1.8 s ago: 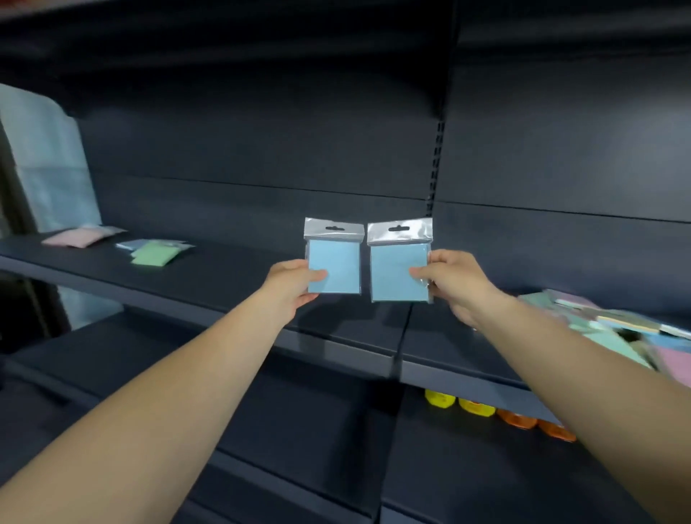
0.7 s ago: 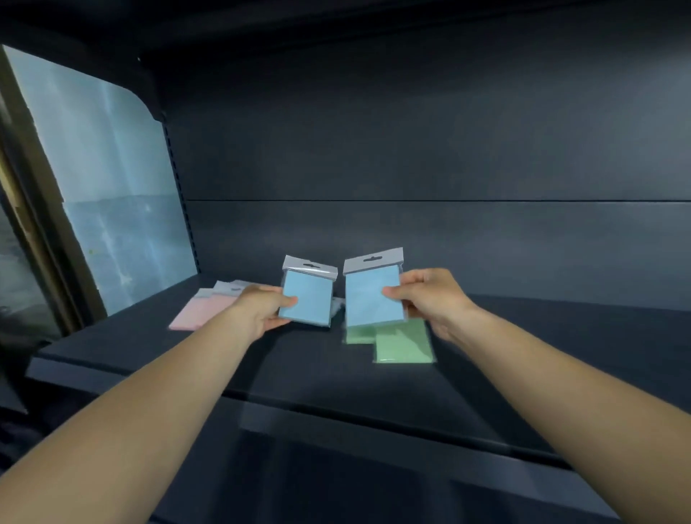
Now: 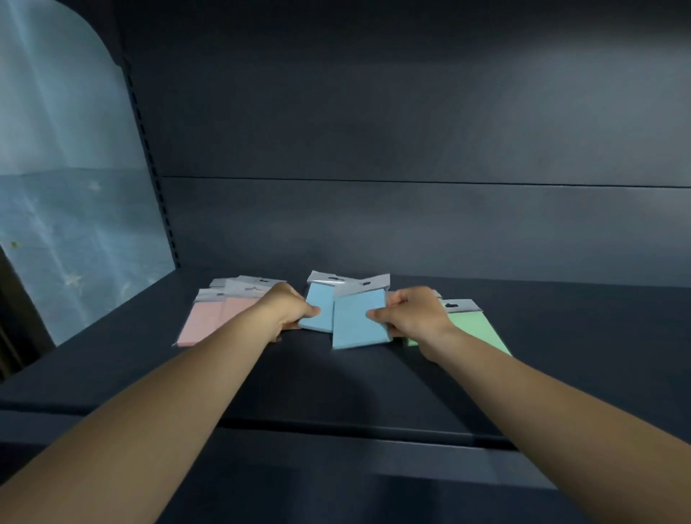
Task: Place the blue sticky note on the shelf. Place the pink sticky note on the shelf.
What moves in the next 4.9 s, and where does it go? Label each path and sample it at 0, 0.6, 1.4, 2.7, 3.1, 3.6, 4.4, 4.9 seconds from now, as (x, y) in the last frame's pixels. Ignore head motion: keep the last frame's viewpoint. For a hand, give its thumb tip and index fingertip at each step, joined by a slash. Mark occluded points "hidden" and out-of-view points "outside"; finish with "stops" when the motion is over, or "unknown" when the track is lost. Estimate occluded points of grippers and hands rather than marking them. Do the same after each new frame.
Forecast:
left hand: (321, 315)/(313, 314) (347, 283)/(344, 277) outside outside outside outside outside outside
right hand: (368, 315)/(387, 315) (423, 316)/(416, 293) outside outside outside outside outside outside

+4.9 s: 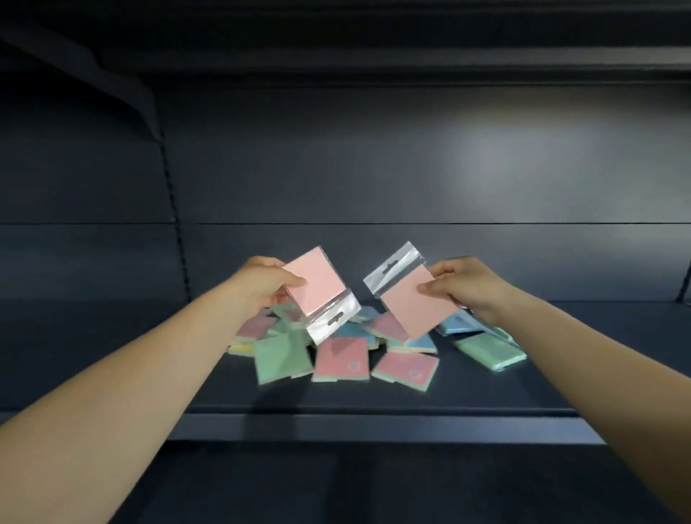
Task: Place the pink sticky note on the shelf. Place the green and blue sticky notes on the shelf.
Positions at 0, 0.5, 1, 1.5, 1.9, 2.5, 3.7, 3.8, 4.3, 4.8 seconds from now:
pink sticky note pack: (320, 290) (57, 326) outside outside outside outside outside stops
pink sticky note pack: (413, 295) (149, 320) outside outside outside outside outside stops
left hand: (303, 287)/(297, 274) (39, 329)/(39, 323) outside outside outside outside outside outside outside (201, 329)/(221, 304)
right hand: (420, 291)/(421, 285) (159, 313)/(163, 307) outside outside outside outside outside outside outside (230, 396)/(277, 337)

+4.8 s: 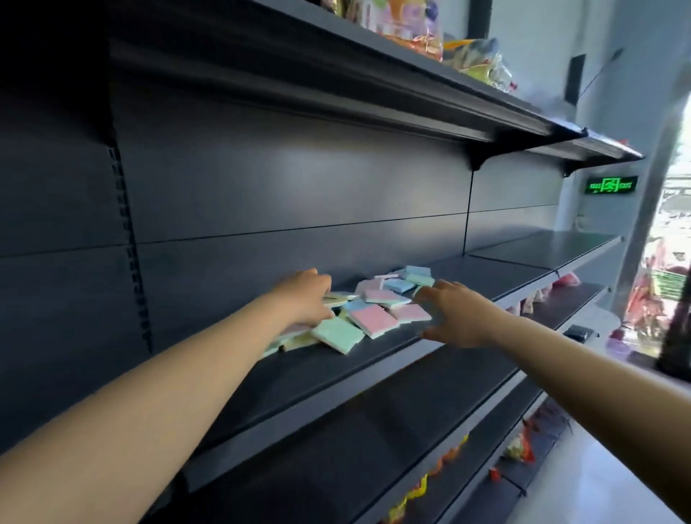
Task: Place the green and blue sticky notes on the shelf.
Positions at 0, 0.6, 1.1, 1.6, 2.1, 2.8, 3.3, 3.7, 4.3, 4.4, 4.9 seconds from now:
green sticky note pack: (419, 280) (419, 280) (426, 277) (421, 280) (420, 274) (402, 286) (185, 391) outside hidden hidden hidden
blue sticky note pack: (418, 271) (418, 271) (422, 267) (417, 272) (432, 272) (415, 276) (270, 328) (37, 368) outside outside hidden
left hand: (334, 310)/(326, 292) (412, 271)/(402, 264) (427, 280)/(413, 277) (420, 284)/(411, 282) (413, 275)/(408, 268) (376, 290)/(374, 284) (157, 420)/(144, 404) outside unknown
right hand: (413, 328)/(411, 290) (452, 276)/(447, 263) (428, 271)/(421, 264) (421, 275)/(404, 266) (432, 269)/(431, 265) (421, 273)/(429, 268) (290, 327)/(294, 318) (50, 362)/(62, 349) outside outside unknown

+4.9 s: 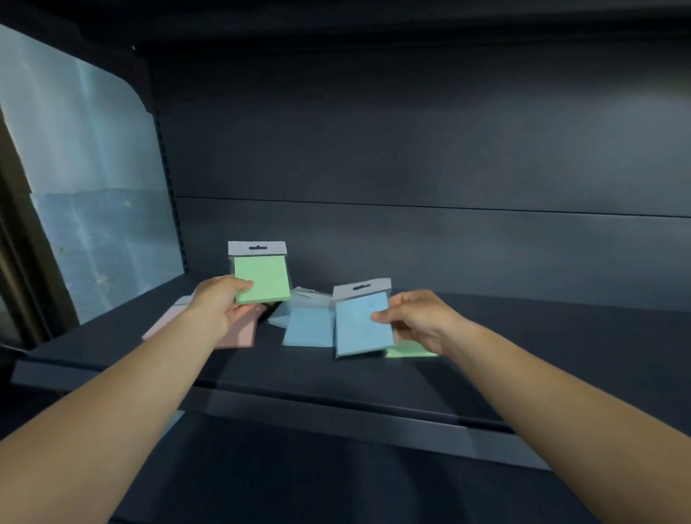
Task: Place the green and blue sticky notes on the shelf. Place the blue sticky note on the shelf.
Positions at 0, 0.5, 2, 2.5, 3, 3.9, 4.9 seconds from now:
green sticky note pack: (260, 273) (332, 278) (419, 346) stops
blue sticky note pack: (363, 320) (335, 342) stops
left hand: (253, 287)/(248, 276) (324, 293)/(325, 282) outside outside outside outside outside
right hand: (371, 319)/(373, 314) (379, 302)/(388, 308) outside unknown

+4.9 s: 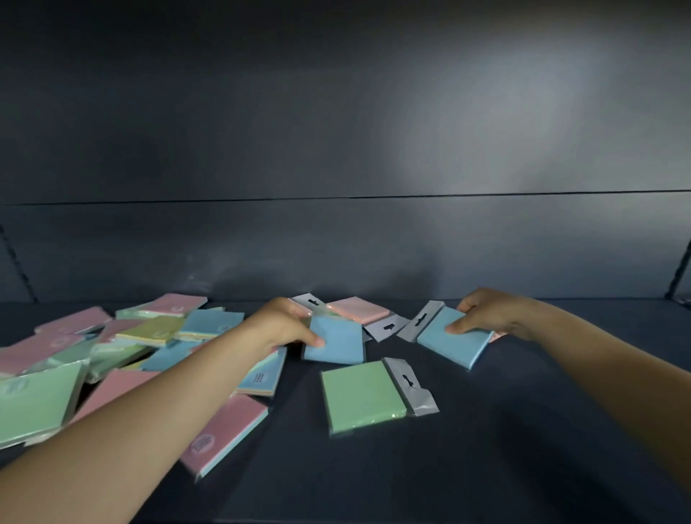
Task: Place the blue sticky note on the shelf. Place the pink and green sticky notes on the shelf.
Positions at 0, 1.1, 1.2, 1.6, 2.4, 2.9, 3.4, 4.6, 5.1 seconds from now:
blue sticky note pack: (334, 337) outside outside outside outside outside outside hidden hidden
blue sticky note pack: (450, 335) outside outside outside outside outside outside hidden hidden
left hand: (325, 353)/(314, 327) outside outside outside outside outside outside outside outside
right hand: (446, 334)/(454, 330) outside outside outside outside outside outside outside outside

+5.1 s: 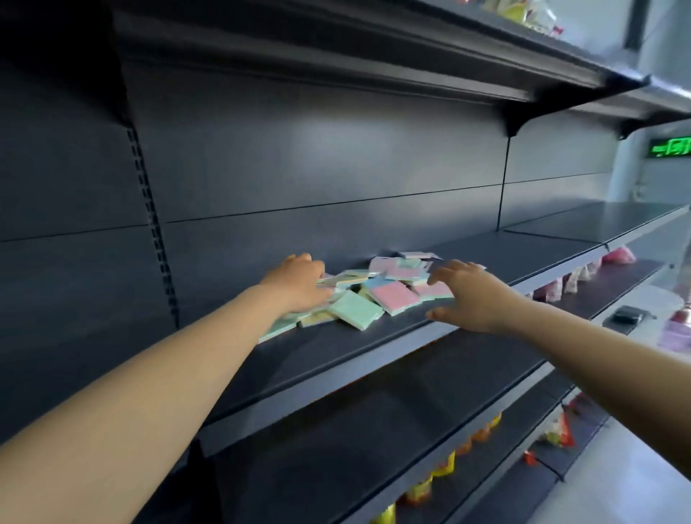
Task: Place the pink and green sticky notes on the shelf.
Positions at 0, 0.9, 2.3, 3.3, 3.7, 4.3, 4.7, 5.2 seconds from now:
pink sticky note pack: (417, 256) (422, 252) (404, 241) (93, 323) outside hidden hidden hidden
green sticky note pack: (461, 271) (460, 272) (466, 247) (247, 295) outside outside outside hidden
left hand: (335, 287)/(322, 277) (425, 251)/(412, 248) (402, 241)/(404, 235) (78, 348)/(60, 338) outside unknown
right hand: (421, 311)/(423, 276) (465, 273)/(443, 263) (457, 247)/(453, 242) (271, 296)/(260, 280) outside outside unknown

